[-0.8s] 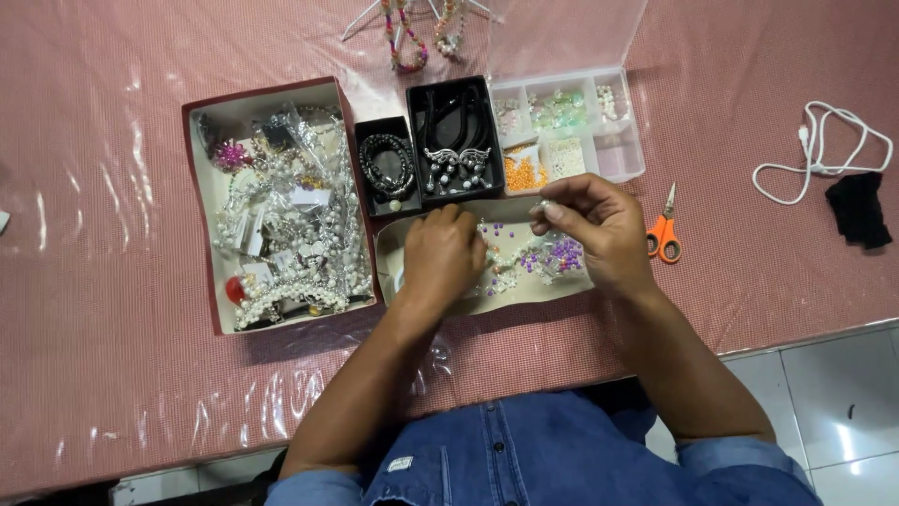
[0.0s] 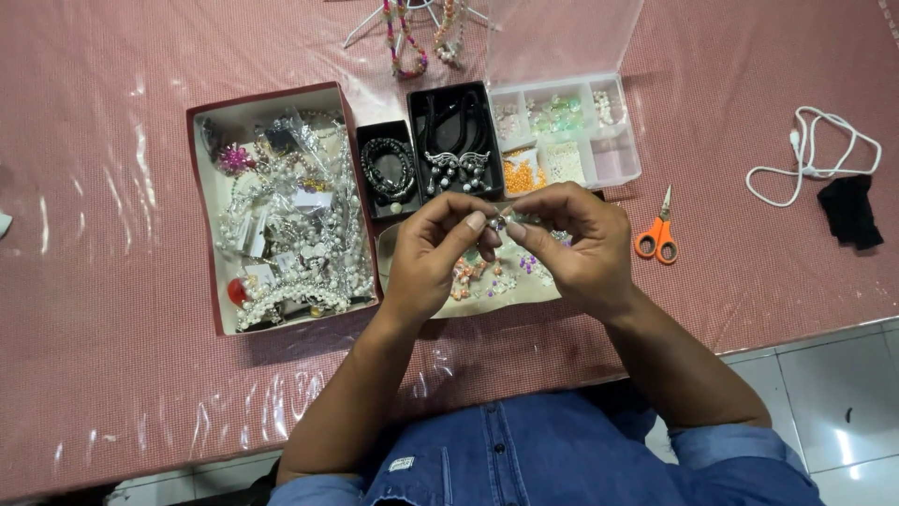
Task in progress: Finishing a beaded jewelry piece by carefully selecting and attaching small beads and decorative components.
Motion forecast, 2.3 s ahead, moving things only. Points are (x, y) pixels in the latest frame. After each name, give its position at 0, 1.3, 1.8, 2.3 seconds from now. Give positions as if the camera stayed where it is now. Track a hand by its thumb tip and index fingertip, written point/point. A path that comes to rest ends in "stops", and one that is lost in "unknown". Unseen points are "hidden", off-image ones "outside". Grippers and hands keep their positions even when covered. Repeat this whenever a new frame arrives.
small beaded jewelry piece: (503, 218) (519, 216) (514, 233) hidden
left hand: (483, 218)/(495, 210) (486, 229)/(496, 207) (487, 254)/(503, 230) (416, 290)/(390, 226)
right hand: (505, 221)/(510, 200) (527, 219)/(538, 200) (506, 239)/(509, 220) (639, 233)/(648, 183)

